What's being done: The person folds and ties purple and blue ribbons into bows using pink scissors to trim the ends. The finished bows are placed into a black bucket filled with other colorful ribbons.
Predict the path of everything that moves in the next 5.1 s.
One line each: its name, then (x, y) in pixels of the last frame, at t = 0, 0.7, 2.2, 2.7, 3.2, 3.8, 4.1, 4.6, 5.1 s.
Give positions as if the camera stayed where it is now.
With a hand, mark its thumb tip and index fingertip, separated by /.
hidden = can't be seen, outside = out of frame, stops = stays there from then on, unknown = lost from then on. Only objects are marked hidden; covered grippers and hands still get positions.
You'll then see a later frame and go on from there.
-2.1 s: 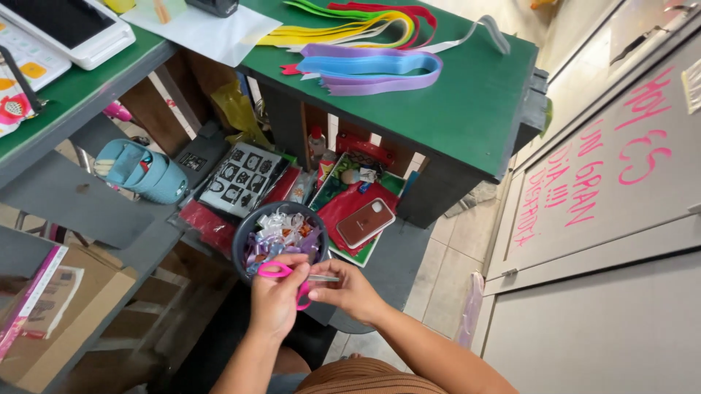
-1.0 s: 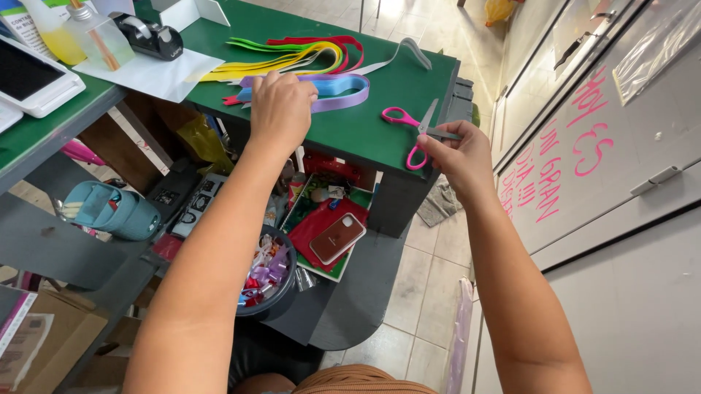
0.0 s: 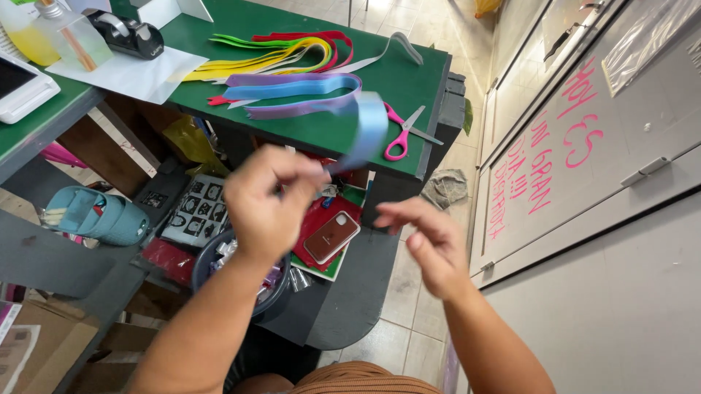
light blue pull-bow ribbon: (368, 134) (368, 284) (355, 314) (358, 324) (357, 312) (359, 319) (359, 321) (349, 308) (347, 311)
left hand: (331, 163)/(324, 170) (330, 336)/(328, 339) (355, 301)/(332, 268) (350, 295)/(340, 284) (349, 311)/(351, 308) (357, 308)/(343, 307) (356, 309)/(347, 305) (349, 298)/(346, 299) (343, 282)/(340, 284)
right hand: (409, 236)/(377, 207) (398, 240)/(393, 243) (357, 305)/(353, 304) (358, 298)/(355, 300) (366, 293)/(359, 294) (354, 301)/(364, 299) (355, 301)/(375, 309) (369, 310)/(359, 294) (337, 306)/(337, 311)

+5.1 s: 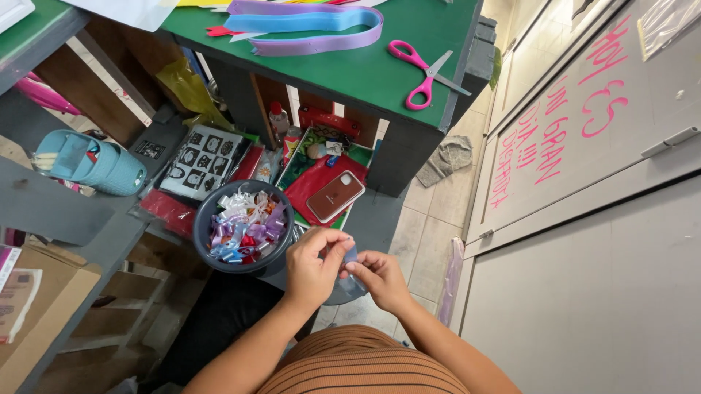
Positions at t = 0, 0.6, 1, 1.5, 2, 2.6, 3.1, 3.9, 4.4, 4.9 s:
light blue pull-bow ribbon: (350, 269) (340, 257) (334, 270) (337, 277) (367, 254) (389, 237) (372, 246) (374, 256) stops
left hand: (352, 238)/(349, 240) (347, 191)/(348, 198) (323, 199)/(324, 202) (352, 199)/(355, 202) (380, 208)/(382, 204) (356, 215)/(354, 210) (353, 254)/(355, 252) (353, 260)/(364, 258) (357, 268)/(361, 262) (349, 261)/(351, 249)
right hand: (342, 263)/(343, 267) (338, 276)/(338, 276) (335, 283)/(334, 282) (335, 290)/(336, 282) (339, 275)/(340, 271) (385, 243)/(364, 236) (372, 251)/(351, 252) (373, 259)/(350, 265) (369, 257)/(358, 253) (361, 260)/(354, 254)

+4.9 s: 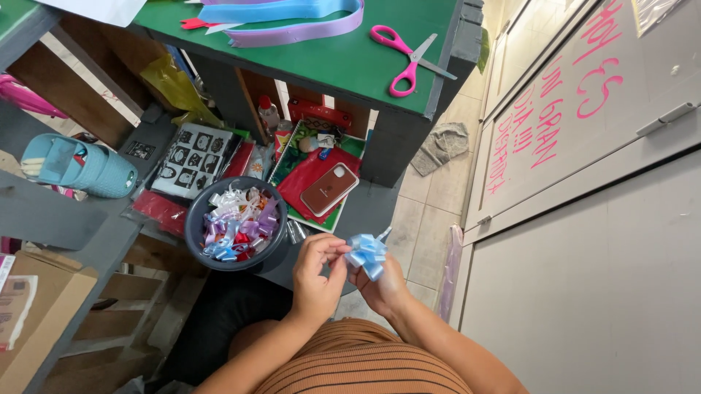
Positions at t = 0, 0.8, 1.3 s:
light blue pull-bow ribbon: (366, 254) (368, 270) (363, 269)
left hand: (341, 256)/(342, 243) (349, 270)/(359, 248) (343, 268)/(356, 249)
right hand: (354, 254)/(347, 248) (352, 254)/(339, 255) (348, 255)/(332, 261)

